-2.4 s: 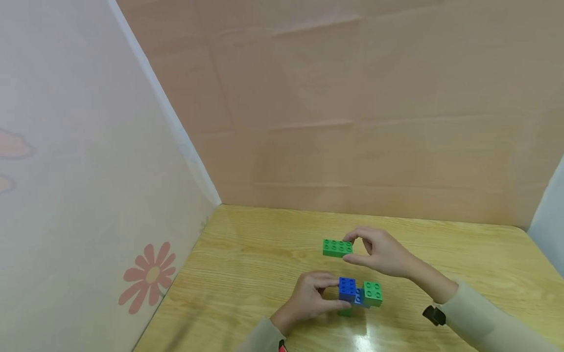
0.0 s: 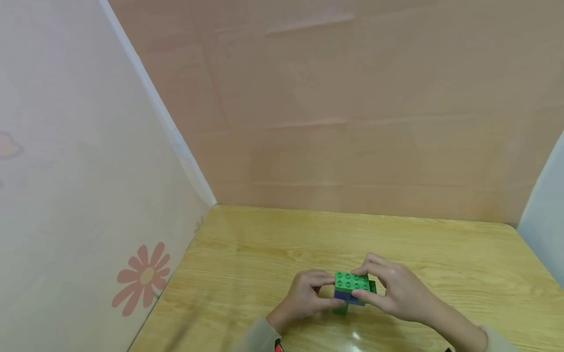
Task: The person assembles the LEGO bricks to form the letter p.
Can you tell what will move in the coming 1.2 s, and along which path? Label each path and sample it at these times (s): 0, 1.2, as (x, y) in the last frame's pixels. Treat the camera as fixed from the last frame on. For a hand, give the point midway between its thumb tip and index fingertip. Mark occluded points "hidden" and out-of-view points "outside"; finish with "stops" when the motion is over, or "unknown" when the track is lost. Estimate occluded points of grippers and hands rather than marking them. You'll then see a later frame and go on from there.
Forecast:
long green LEGO brick: (352, 283) (340, 249)
blue and green LEGO assembly: (347, 297) (337, 275)
left hand: (350, 296) (339, 281)
right hand: (358, 290) (352, 252)

